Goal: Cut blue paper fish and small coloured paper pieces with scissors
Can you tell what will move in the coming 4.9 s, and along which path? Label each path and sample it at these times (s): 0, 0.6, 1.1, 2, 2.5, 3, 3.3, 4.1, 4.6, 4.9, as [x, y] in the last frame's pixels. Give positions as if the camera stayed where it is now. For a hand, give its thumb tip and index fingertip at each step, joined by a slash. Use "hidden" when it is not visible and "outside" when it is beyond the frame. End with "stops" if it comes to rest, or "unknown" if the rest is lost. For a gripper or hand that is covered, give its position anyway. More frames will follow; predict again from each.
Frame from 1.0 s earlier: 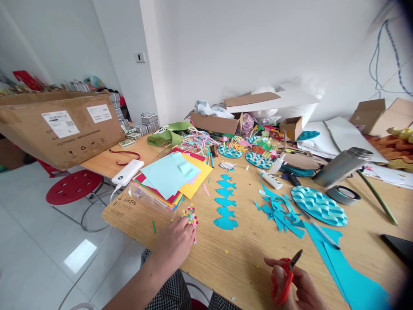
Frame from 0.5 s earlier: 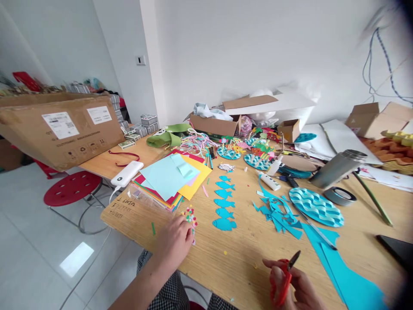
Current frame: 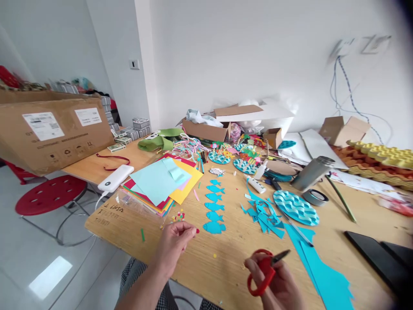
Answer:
red-handled scissors: hidden [232, 256] [233, 256] [236, 257] [238, 257] [238, 259] [237, 258] [235, 278] stops
small red paper piece: [197, 231] [217, 252] [219, 254] [220, 253] [223, 256] [223, 256] [223, 256] [225, 246] stops
left hand: [197, 228]/[196, 235] [217, 248]/[217, 259] [217, 252]/[217, 259] [214, 251]/[219, 258] [215, 257]/[224, 256] [218, 253]/[223, 261] [219, 253]/[222, 260] [225, 246]/[224, 249] [227, 245]/[228, 251] [229, 247]/[230, 252]

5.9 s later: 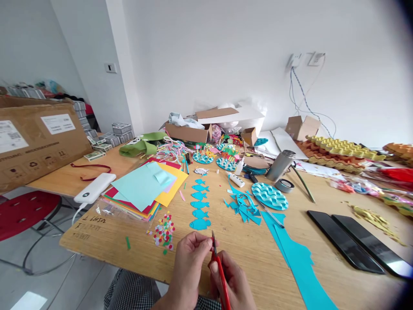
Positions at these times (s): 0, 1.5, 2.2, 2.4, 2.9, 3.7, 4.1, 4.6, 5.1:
red-handled scissors: [219, 266] [222, 271] [223, 273] stops
left hand: [214, 238]/[214, 243] [216, 244]/[216, 250] [215, 246]/[216, 253] stops
right hand: [207, 262]/[214, 276] [212, 267]/[220, 282] [215, 267]/[221, 285] [215, 267]/[222, 284] [215, 268]/[222, 285] stops

